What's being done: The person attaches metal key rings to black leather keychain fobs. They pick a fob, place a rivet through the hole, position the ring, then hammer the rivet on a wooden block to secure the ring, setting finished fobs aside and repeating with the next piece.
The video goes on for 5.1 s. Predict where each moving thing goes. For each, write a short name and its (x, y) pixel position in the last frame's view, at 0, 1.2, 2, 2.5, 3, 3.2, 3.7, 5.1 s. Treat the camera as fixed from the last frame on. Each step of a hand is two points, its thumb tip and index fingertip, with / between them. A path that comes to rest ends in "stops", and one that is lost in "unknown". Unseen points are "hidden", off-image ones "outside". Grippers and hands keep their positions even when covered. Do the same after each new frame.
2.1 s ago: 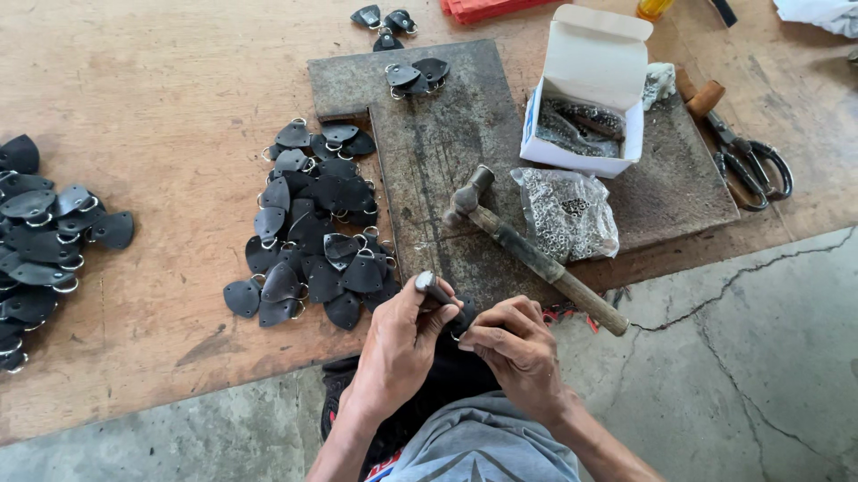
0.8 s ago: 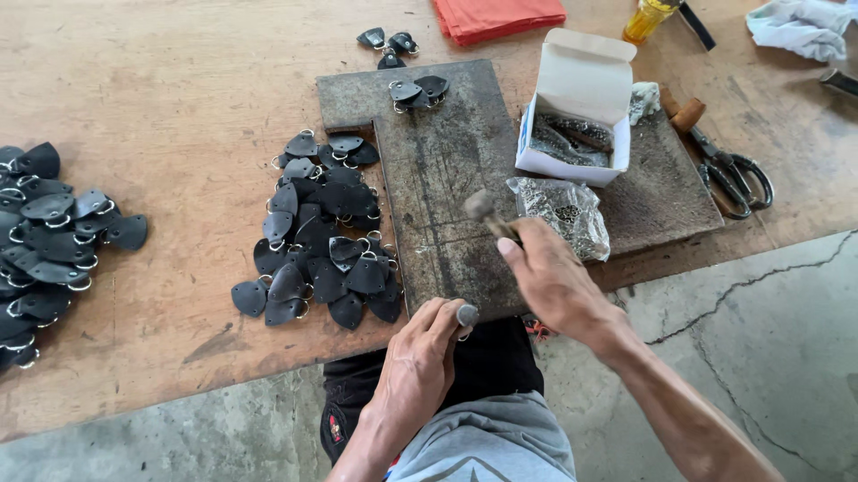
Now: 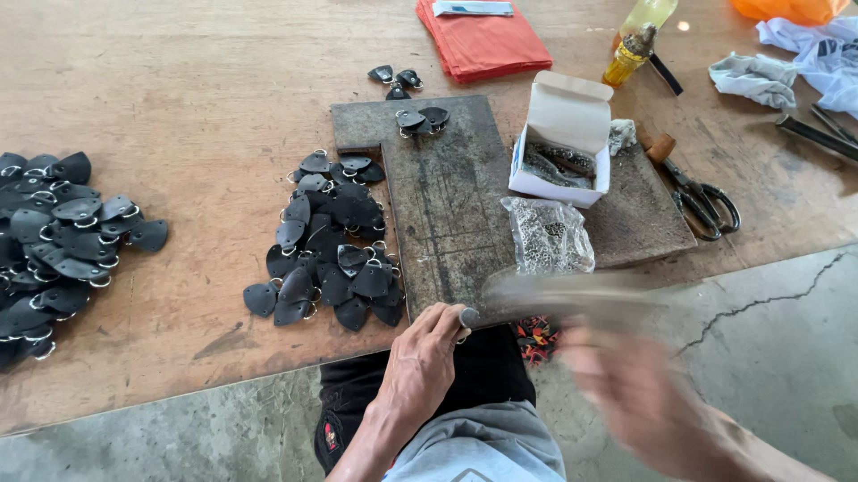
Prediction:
ball-peen hammer: (597, 315) (520, 240) stops
metal rivet setting punch: (466, 321) (432, 291) (445, 241) (450, 262) (450, 262) (450, 262) (450, 262) hidden
black leather fob with ring: (463, 333) (467, 312) (476, 251) (416, 93) stops
black leather fob with ring: hidden hidden hidden hidden hidden (361, 107) (469, 183) (517, 204)
left hand: (461, 331)/(467, 313) (445, 255)/(442, 254) (447, 208)/(445, 172) (362, 137)/(348, 117) (355, 131)/(337, 119) (361, 113)/(354, 105) (461, 190)/(462, 175) (502, 202)/(508, 185)
right hand: (580, 358)/(572, 367) (462, 297)/(466, 278) (479, 215)/(480, 199) (424, 136)/(414, 131) (468, 103)/(460, 96) (533, 156)/(534, 155) (552, 186)/(552, 187) (515, 200)/(521, 180)

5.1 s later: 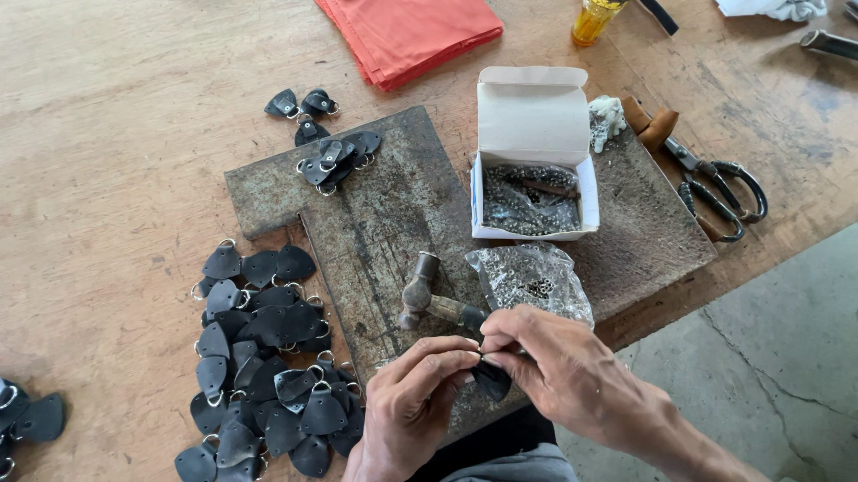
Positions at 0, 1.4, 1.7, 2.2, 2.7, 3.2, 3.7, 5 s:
black leather fob with ring: (489, 376) (484, 273) (481, 279) (480, 274) (480, 277) (473, 306) (482, 308) (499, 388)
left hand: (469, 370)/(471, 355) (476, 286)/(475, 283) (470, 292)/(475, 285) (470, 293)/(470, 283) (470, 297)/(471, 287) (461, 319)/(466, 310) (477, 334)/(480, 319) (481, 407)/(482, 371)
right hand: (486, 362)/(489, 334) (536, 183)/(528, 178) (536, 181)/(533, 179) (540, 174)/(543, 170) (541, 180)/(549, 172) (514, 335)/(506, 328) (491, 337)/(485, 325) (482, 426)/(497, 384)

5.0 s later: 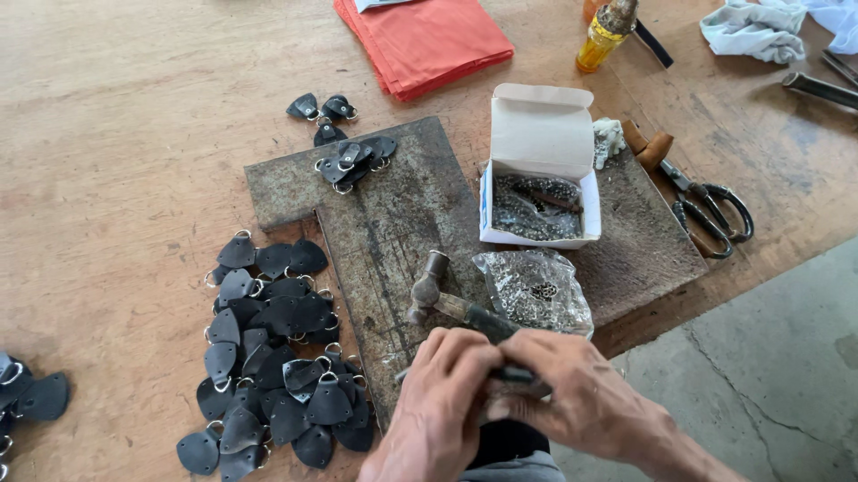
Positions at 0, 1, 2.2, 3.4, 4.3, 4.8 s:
ball-peen hammer: (499, 329) (499, 329) (499, 329) (499, 329) (522, 330) (613, 438)
metal rivet setting punch: (405, 375) hidden (381, 405) (440, 468) outside outside
black leather fob with ring: (509, 374) (478, 347) (444, 417) outside outside outside
left hand: (494, 389)/(497, 355) (470, 357)/(459, 344) (406, 424)/(400, 401) (456, 479)/(452, 468) outside outside
right hand: (492, 410)/(505, 374) (497, 360)/(492, 338) (464, 428)/(450, 402) outside (466, 375)/(481, 359) outside

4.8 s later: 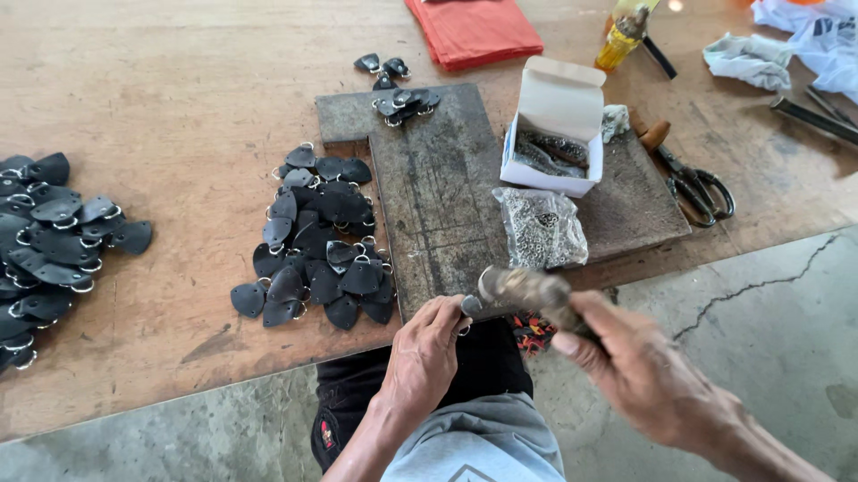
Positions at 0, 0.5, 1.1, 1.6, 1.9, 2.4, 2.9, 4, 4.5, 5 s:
ball-peen hammer: (590, 328) (551, 289) (511, 249) (500, 232) stops
metal rivet setting punch: (469, 309) (468, 306) (437, 295) (433, 301) (424, 275) (433, 278) stops
black leather fob with ring: (464, 325) (465, 329) (455, 316) (462, 290) (467, 278) (470, 250) (409, 126) (392, 124) stops
black leather fob with ring: hidden hidden hidden hidden hidden hidden hidden (445, 179) (455, 182) (462, 191)
left hand: (463, 321)/(469, 303) (461, 323)/(465, 308) (441, 297)/(443, 293) (441, 263)/(440, 260) (433, 224)/(423, 214) (445, 224)/(450, 190) (353, 165)/(341, 133) (445, 189)/(442, 168) (447, 194)/(446, 181) (455, 201)/(452, 183)

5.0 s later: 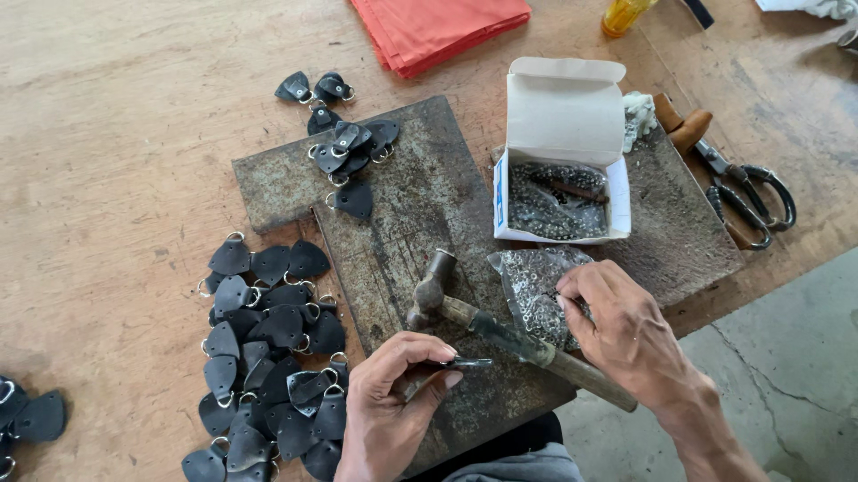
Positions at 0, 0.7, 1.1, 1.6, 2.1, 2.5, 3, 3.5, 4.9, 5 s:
black leather fob with ring: (464, 363) (467, 377) (484, 393) (498, 421) (490, 390) (479, 345) (464, 326) (472, 324) (465, 360) (463, 359)
left hand: (456, 377)/(448, 356) (458, 393)/(454, 372) (459, 400)/(459, 386) (462, 418)/(476, 413) (469, 385)/(478, 365) (468, 352)/(463, 349) (452, 344)/(456, 332) (460, 352)/(464, 340) (462, 379)/(457, 367) (458, 380)/(452, 369)
right hand: (563, 305)/(566, 291) (562, 303)/(555, 294) (568, 310)/(559, 297) (499, 409)/(495, 370) (504, 400)/(492, 365) (569, 220)/(568, 213) (566, 197)/(565, 198) (508, 341)/(494, 341) (479, 384)/(480, 372) (478, 387)/(483, 372)

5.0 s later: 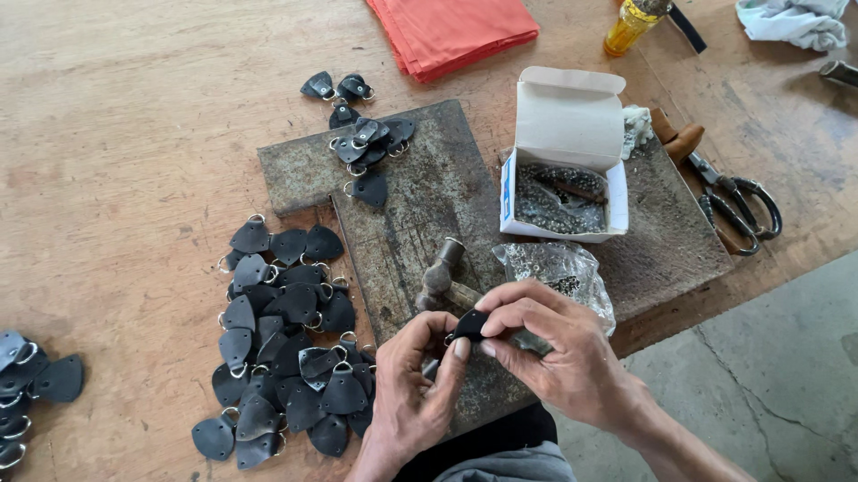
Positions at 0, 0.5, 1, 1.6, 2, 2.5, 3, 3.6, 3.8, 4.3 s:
ball-peen hammer: (523, 337) (523, 337) (523, 337) (523, 337) (523, 337) (531, 347) (622, 477) outside (550, 408) (530, 388)
metal rivet setting punch: (430, 370) (430, 370) (410, 386) outside outside outside outside outside outside outside
black leather fob with ring: (471, 325) (480, 326) (469, 422) (480, 470) outside outside outside outside outside (483, 471)
left hand: (466, 341)/(460, 334) (464, 356)/(448, 334) (419, 398)/(410, 381) (467, 471)/(459, 460) outside/(466, 477) outside outside outside outside (461, 463)/(447, 454)
right hand: (485, 348)/(490, 334) (492, 339)/(494, 323) (483, 409)/(464, 386) outside outside (485, 383)/(504, 344) outside outside (523, 439)/(519, 386) outside/(468, 441)

